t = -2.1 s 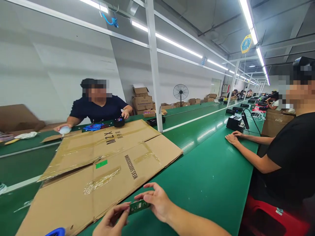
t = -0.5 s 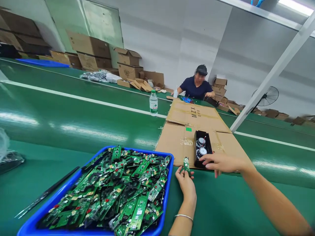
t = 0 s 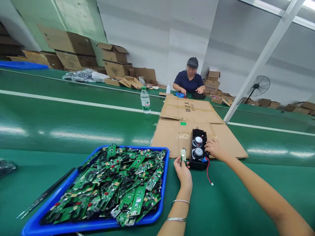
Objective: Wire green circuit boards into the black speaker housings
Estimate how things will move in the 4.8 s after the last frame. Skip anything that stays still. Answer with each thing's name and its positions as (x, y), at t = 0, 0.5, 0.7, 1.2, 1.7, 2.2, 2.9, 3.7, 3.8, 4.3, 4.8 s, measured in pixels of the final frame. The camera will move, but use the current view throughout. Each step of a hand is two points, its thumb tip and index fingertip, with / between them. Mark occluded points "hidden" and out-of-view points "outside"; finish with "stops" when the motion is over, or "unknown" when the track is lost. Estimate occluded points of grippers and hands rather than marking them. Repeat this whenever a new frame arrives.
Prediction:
green circuit board: (184, 156) (197, 160) (197, 160) (197, 158) (196, 155) (196, 158) (202, 159) (204, 161) (205, 163) (214, 184) (216, 167)
black speaker housing: (199, 149) (228, 192) (230, 193) (231, 188) stops
left hand: (182, 161)/(180, 158) (195, 164)/(192, 161) (196, 165)/(194, 161) unknown
right hand: (207, 153)/(206, 153) (220, 206)/(220, 207) (220, 211)/(218, 208) (195, 186)/(195, 171) (207, 162)/(205, 163) (208, 162)/(206, 165) (208, 164)/(208, 168) (209, 164)/(208, 168) (211, 167)/(209, 169) (243, 200)/(243, 197) (224, 176)/(222, 170)

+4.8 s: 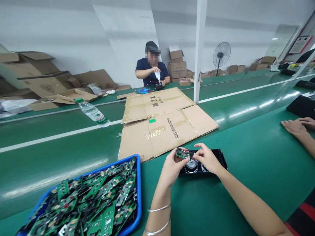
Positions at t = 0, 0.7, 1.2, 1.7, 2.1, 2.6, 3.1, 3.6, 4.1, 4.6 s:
right hand: (194, 157)/(194, 152) (193, 161)/(193, 161) (193, 159)/(194, 161) (192, 158)/(192, 155) (191, 159)/(192, 157) (196, 157)/(197, 156) (199, 162)/(199, 160) (195, 159)/(195, 160) (195, 158)/(195, 161) (194, 159)/(193, 154)

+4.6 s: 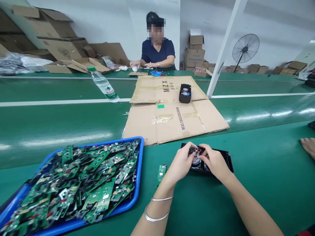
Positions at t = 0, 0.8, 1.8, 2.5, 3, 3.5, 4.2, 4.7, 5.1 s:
green circuit board: (193, 151) (195, 159) hidden hidden hidden hidden hidden hidden hidden
black speaker housing: (206, 161) (205, 161) (280, 158) stops
green circuit board: (161, 175) (161, 175) (161, 175) (167, 160) (167, 154) (168, 146) (166, 144) (170, 144) (173, 141)
black speaker housing: (185, 93) (185, 93) (185, 93) (184, 97) (188, 130) (209, 163) stops
left hand: (196, 152)/(197, 150) (194, 146)/(191, 158) (167, 161)/(165, 155) (173, 153)/(169, 155) unknown
right hand: (199, 156)/(199, 149) (208, 181)/(199, 149) (208, 125)/(210, 121) (183, 107)/(184, 104) (197, 130)/(195, 129) (202, 174)/(204, 167) (189, 137)/(190, 134) (187, 142)/(188, 143) (186, 144)/(185, 144)

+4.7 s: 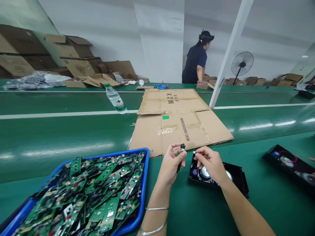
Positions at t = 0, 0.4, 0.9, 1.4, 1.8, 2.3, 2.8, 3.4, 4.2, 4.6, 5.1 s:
green circuit board: (181, 156) (183, 153) (192, 154) (191, 153) (185, 151) (190, 155) (191, 156) (212, 180) (208, 165) stops
left hand: (187, 151)/(181, 145) (191, 157)/(187, 145) (195, 161)/(189, 150) (193, 157)/(183, 149) (186, 150)/(182, 146) (191, 153)/(190, 151) (194, 156)/(191, 155) (214, 179)/(208, 175) (208, 165)/(205, 163) (210, 168)/(209, 165) (210, 168)/(209, 165)
right hand: (196, 154)/(196, 155) (194, 156)/(193, 157) (196, 153)/(194, 152) (196, 153)/(193, 153) (195, 154)/(193, 156) (194, 156)/(193, 159) (194, 158)/(193, 160) (233, 197)/(224, 180) (214, 172)/(212, 170) (213, 174)/(212, 174) (214, 174)/(212, 173)

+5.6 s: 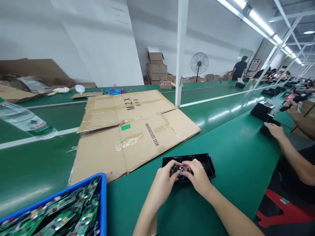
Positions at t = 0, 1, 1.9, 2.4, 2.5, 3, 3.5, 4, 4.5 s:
green circuit board: (178, 169) (175, 167) (172, 165) (176, 167) (176, 166) (178, 168) (180, 168) (178, 168) (184, 166)
left hand: (181, 170)/(182, 168) (180, 169)/(177, 168) (176, 164)/(174, 164) (180, 166)/(179, 166) (180, 167)/(179, 166) (181, 167)/(182, 166) (181, 166)/(182, 166) (181, 167)/(178, 165) (182, 166)/(180, 161)
right hand: (184, 172)/(182, 167) (190, 171)/(182, 165) (188, 167)/(186, 167) (186, 172)/(185, 172) (186, 172)/(185, 173) (184, 173)/(184, 165) (183, 173)/(183, 168) (188, 173)/(189, 155) (187, 173)/(182, 162)

